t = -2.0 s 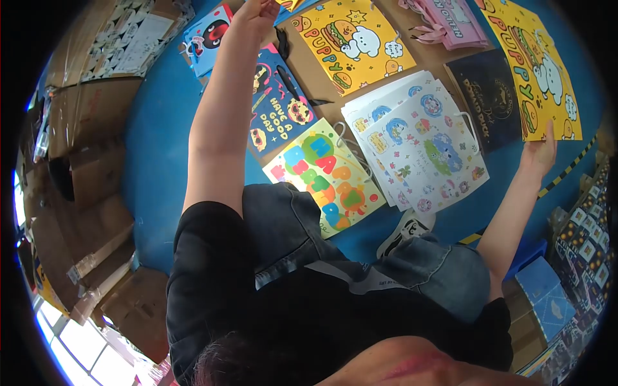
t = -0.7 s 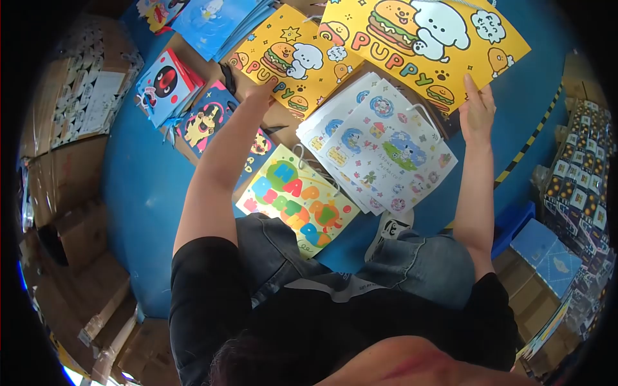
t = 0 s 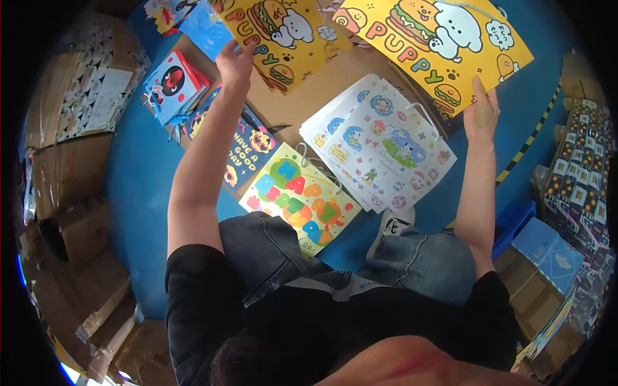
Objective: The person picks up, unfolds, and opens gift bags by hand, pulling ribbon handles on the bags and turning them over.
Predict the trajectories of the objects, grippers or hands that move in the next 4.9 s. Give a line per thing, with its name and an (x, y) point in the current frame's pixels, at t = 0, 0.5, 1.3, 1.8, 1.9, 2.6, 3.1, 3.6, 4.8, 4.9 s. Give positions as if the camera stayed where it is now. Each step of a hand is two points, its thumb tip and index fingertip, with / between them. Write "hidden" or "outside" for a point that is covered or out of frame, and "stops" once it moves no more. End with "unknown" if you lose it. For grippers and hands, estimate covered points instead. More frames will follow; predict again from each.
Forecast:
large yellow puppy gift bag: (439, 41) (457, 31) (460, 30) (453, 28) (450, 29) (414, 32) (316, 54) (294, 57) (296, 79) (297, 75)
stack of small yellow puppy gift bags: (280, 29) (265, 21) (296, 32) (292, 44) (289, 61) (288, 66) hidden hidden hidden hidden
left hand: (255, 43)/(251, 40) (219, 59)/(229, 52) (231, 58)/(232, 54) (268, 70)/(266, 70) (273, 79)/(271, 79) (266, 84)/(256, 78) (256, 74)/(256, 67) (242, 93)/(243, 82) (221, 68)/(202, 52) (224, 70)/(200, 50)
right hand: (477, 78)/(477, 66) (484, 80)/(484, 70) (486, 81)/(484, 70) (484, 79)/(483, 69) (482, 79)/(481, 70) (462, 77)/(460, 64) (408, 58)/(402, 43) (338, 93)/(329, 82) (348, 100)/(337, 93) (350, 99)/(339, 93)

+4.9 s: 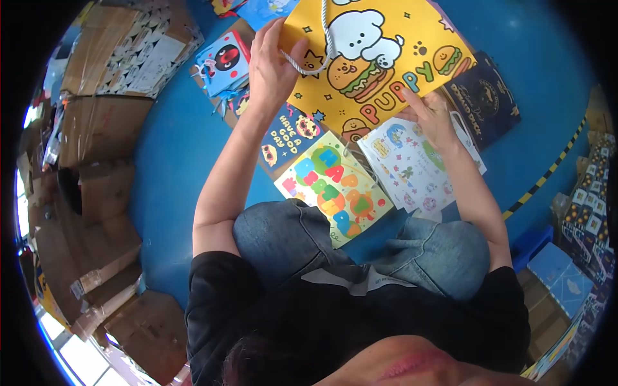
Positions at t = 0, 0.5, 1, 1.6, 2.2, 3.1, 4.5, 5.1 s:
large yellow puppy gift bag: (365, 60) (366, 68) (342, 77) (355, 95) (332, 107) (332, 104) (328, 35) (291, 131)
left hand: (303, 41)/(284, 21) (310, 58)/(296, 42) (289, 62)/(296, 56) (286, 59)/(326, 59) unknown
right hand: (405, 89)/(395, 84) (404, 92)/(397, 89) (390, 114)/(390, 83) (396, 108)/(400, 74) (370, 120)/(375, 87) (370, 119)/(390, 71) (397, 100)/(388, 87) (391, 108)/(370, 87)

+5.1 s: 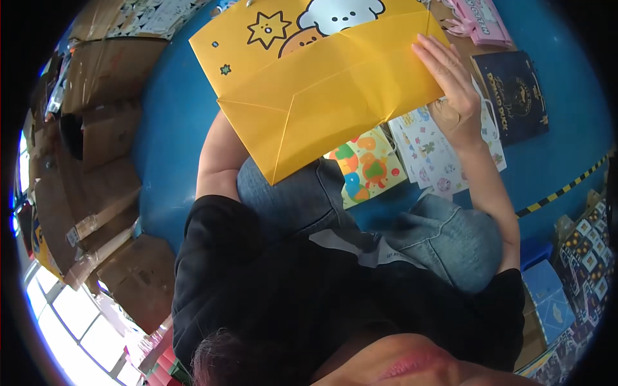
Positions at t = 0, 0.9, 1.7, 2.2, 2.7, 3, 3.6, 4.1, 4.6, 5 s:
large yellow puppy gift bag: (319, 77) (409, 10) (404, 19) (412, 30) (433, 21) (425, 30) (430, 30) (442, 28) stops
left hand: (293, 12)/(308, 3) outside (319, 0)/outside (322, 4)/outside (382, 33)/(396, 38) (384, 43)/(393, 40) (387, 56)/(397, 50) (394, 60)/(398, 53) (397, 66)/(401, 52) (400, 67)/(404, 54)
right hand: (434, 76)/(418, 48) (449, 58)/(439, 51) (456, 73)/(457, 58) (460, 77)/(456, 58) (463, 65)/(463, 50) (473, 63)/(473, 49) (485, 61)/(490, 46) (498, 62)/(502, 48) (497, 63)/(500, 50) (493, 61)/(495, 48)

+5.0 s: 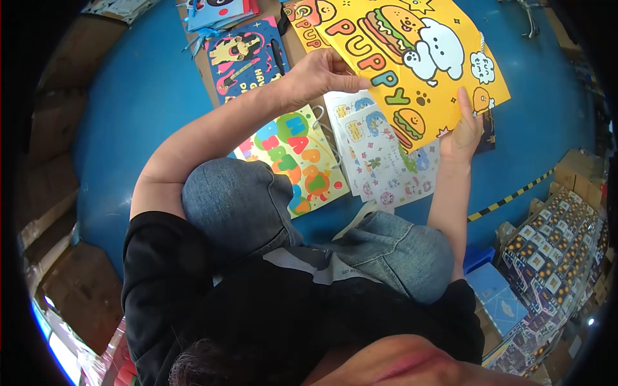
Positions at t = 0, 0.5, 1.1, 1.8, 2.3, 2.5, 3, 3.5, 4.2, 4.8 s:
large yellow puppy gift bag: (417, 56) (411, 55) (405, 58) (395, 81) (394, 78) (396, 79) (398, 79) (396, 75) (380, 60) (367, 89)
left hand: (369, 86)/(374, 72) (372, 93)/(377, 76) (346, 56)/(349, 65) (319, 76)/(319, 64) (320, 76)/(318, 51) (320, 77)/(319, 60) (318, 73)/(317, 61) (315, 68)/(317, 57) (303, 35)/(307, 31) (308, 40)/(315, 29)
right hand: (462, 91)/(465, 78) (453, 89)/(459, 78) (450, 91)/(456, 79) (450, 102)/(452, 96) (446, 103)/(445, 95) (449, 104)/(448, 95) (452, 104)/(451, 94) (448, 102)/(446, 93) (480, 97)/(474, 84) (437, 97)/(431, 90)

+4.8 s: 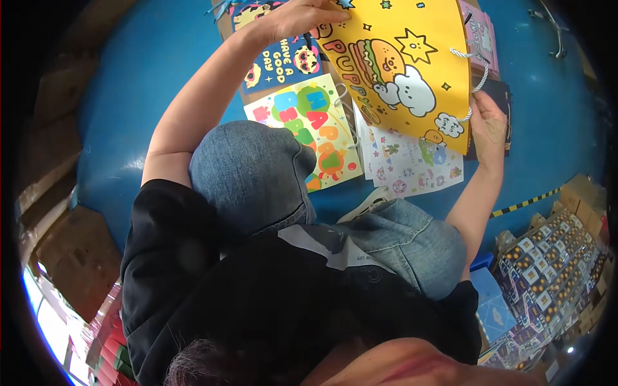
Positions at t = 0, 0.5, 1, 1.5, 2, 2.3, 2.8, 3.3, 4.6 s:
large yellow puppy gift bag: (401, 72) (426, 76) (438, 78) (440, 79) (440, 135) (449, 122) (462, 131) hidden (463, 129)
stack of small yellow puppy gift bags: (356, 7) (356, 7) (356, 7) (356, 7) (356, 7) (356, 7) (356, 7) (356, 7) (387, 13)
left hand: (348, 14)/(355, 5) (345, 12)/(354, 18) (369, 51)/(371, 57) (375, 62)/(370, 68) (393, 114)/(381, 121) (392, 91)/(383, 92) (382, 64)/(371, 33) outside (373, 30)/(366, 22)
right hand: (468, 94)/(462, 86) (488, 104)/(484, 94) (495, 106)/(492, 96) (499, 110)/(494, 100) (485, 163)/(479, 152) (497, 155)/(491, 144) (507, 159)/(502, 148) unknown

